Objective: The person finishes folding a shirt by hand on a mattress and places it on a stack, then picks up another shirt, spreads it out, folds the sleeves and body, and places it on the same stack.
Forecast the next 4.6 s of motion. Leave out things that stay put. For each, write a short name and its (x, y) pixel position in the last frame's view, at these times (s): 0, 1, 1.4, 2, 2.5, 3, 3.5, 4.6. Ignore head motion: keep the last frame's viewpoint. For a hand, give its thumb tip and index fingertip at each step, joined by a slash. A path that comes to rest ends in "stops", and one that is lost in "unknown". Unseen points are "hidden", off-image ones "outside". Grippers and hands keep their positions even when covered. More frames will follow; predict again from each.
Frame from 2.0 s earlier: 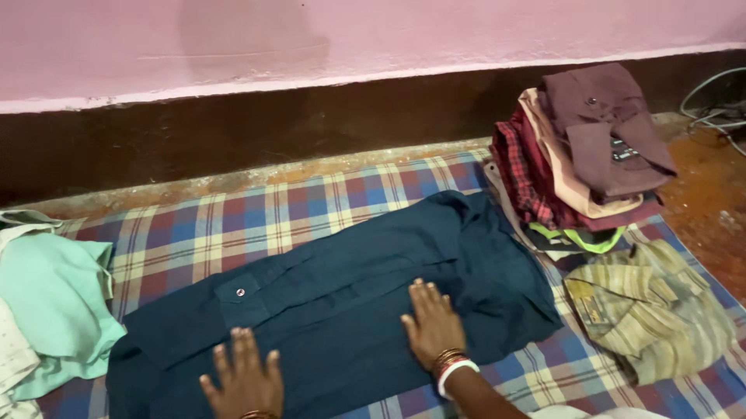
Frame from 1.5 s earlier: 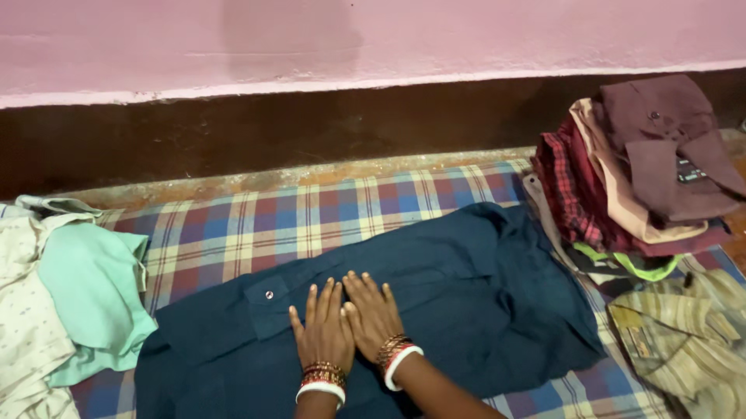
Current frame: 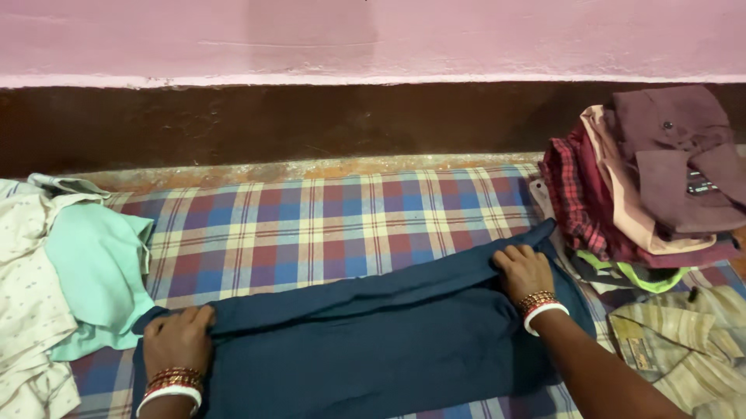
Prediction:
dark teal button-up shirt: (367, 343) (368, 347) (368, 347) (365, 336) (350, 309) (350, 309) (350, 309) (351, 285)
left hand: (202, 324)/(211, 319) (311, 314)/(297, 287) (246, 324)/(228, 303) (222, 307)/(218, 298) (302, 273)/(291, 244) (284, 323)/(271, 294) (210, 379)/(157, 418) (247, 305)/(216, 299)
right hand: (504, 270)/(497, 261) (405, 287)/(412, 259) (472, 275)/(482, 251) (488, 248)/(482, 238) (384, 275)/(393, 247) (454, 299)/(466, 270) (512, 322)/(542, 321) (477, 254)/(486, 245)

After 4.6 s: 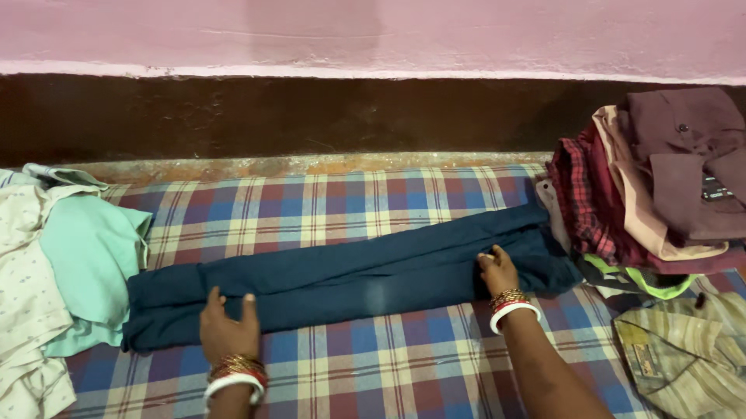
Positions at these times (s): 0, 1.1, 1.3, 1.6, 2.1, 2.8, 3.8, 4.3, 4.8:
dark teal button-up shirt: (353, 282) (354, 285) (354, 285) (352, 288) (356, 284) (370, 282) (372, 292) stops
left hand: (249, 298)/(218, 292) (361, 320)/(357, 293) (360, 321)/(355, 294) (359, 321)/(355, 293) (337, 322)/(327, 286) (183, 355)/(179, 339) (260, 340)/(260, 311) (258, 338)/(260, 311) (228, 310)/(207, 283)
right hand: (480, 255)/(490, 246) (517, 267)/(527, 249) (544, 281)/(572, 277) (535, 287)/(555, 278) (380, 305)/(379, 288) (406, 297)/(428, 302) (308, 357)/(311, 316) (302, 336)/(298, 303) (277, 349)/(273, 313)

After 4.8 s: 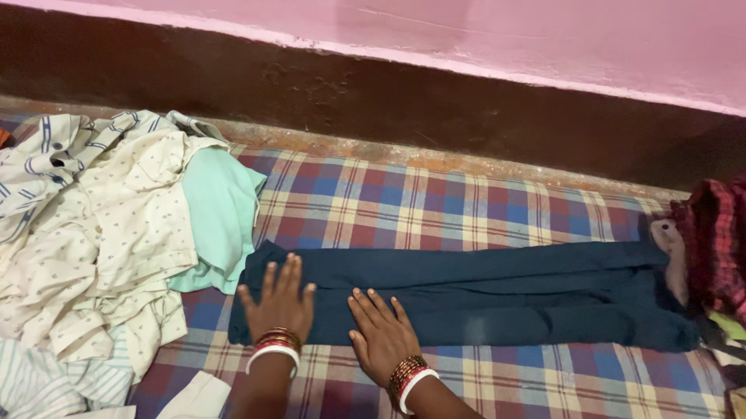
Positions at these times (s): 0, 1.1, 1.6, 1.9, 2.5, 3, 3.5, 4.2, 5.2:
dark teal button-up shirt: (457, 297) (504, 296) (525, 303) (531, 300) (523, 303) (464, 325) (443, 322) (413, 329) (442, 304)
left hand: (310, 285)/(295, 255) (422, 254)/(404, 239) (449, 303)/(442, 277) (435, 309)/(431, 272) (409, 291)/(385, 279) (338, 315)/(300, 302) (417, 334)/(394, 294) (302, 282)/(338, 284) (373, 306)/(325, 326)
right hand: (353, 333)/(353, 297) (453, 267)/(436, 240) (566, 280)/(557, 278) (437, 303)/(443, 270) (478, 297)/(484, 267) (506, 297)/(516, 280) (550, 262)/(587, 269) (357, 324)/(362, 288) (505, 257)/(508, 255)

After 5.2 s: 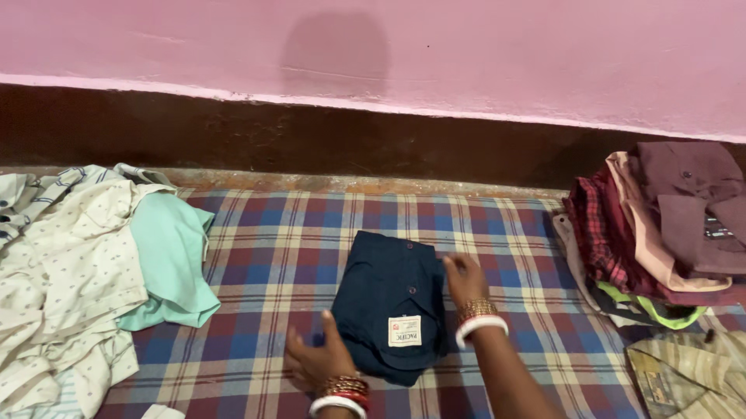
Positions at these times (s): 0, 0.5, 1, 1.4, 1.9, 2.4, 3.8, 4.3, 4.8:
dark teal button-up shirt: (390, 305) (393, 305) (396, 304) (383, 309) (378, 308) (376, 308) (387, 317) (386, 315) (393, 316)
left hand: (329, 315)/(288, 342) (359, 302)/(355, 305) (386, 308)/(361, 288) (407, 330)/(401, 301) (416, 315)/(411, 290) (412, 332)/(421, 292) (329, 327)/(326, 332) (349, 301)/(326, 302) (362, 311)/(341, 319)
right hand: (444, 258)/(448, 256) (424, 315)/(423, 313) (422, 321)/(423, 326) (444, 299)/(449, 283) (404, 303)/(403, 297) (421, 292)/(414, 293) (384, 223)/(383, 226) (417, 298)/(442, 283) (431, 311)/(436, 320)

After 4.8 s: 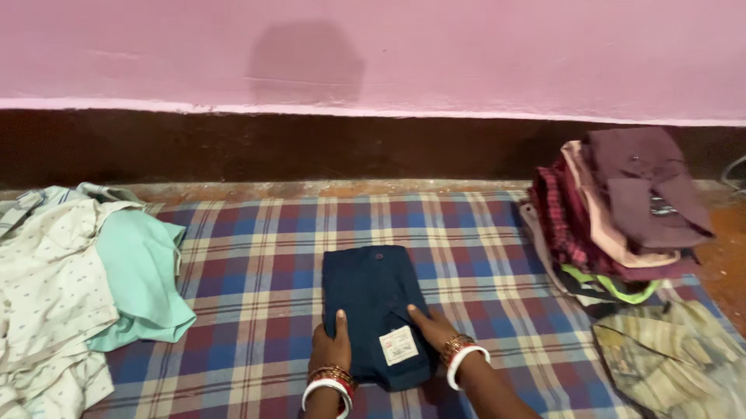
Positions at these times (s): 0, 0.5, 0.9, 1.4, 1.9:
dark teal button-up shirt: (375, 314) (440, 314) (627, 333) (687, 373) (660, 367)
left hand: (344, 311)/(324, 321) (426, 306)/(408, 302) (621, 345)/(606, 295) (655, 346)/(639, 293) (637, 413)/(617, 344)
right hand: (411, 306)/(417, 314) (480, 326)/(465, 327) (644, 369)/(626, 361) (684, 399)/outside (622, 381)/(672, 385)

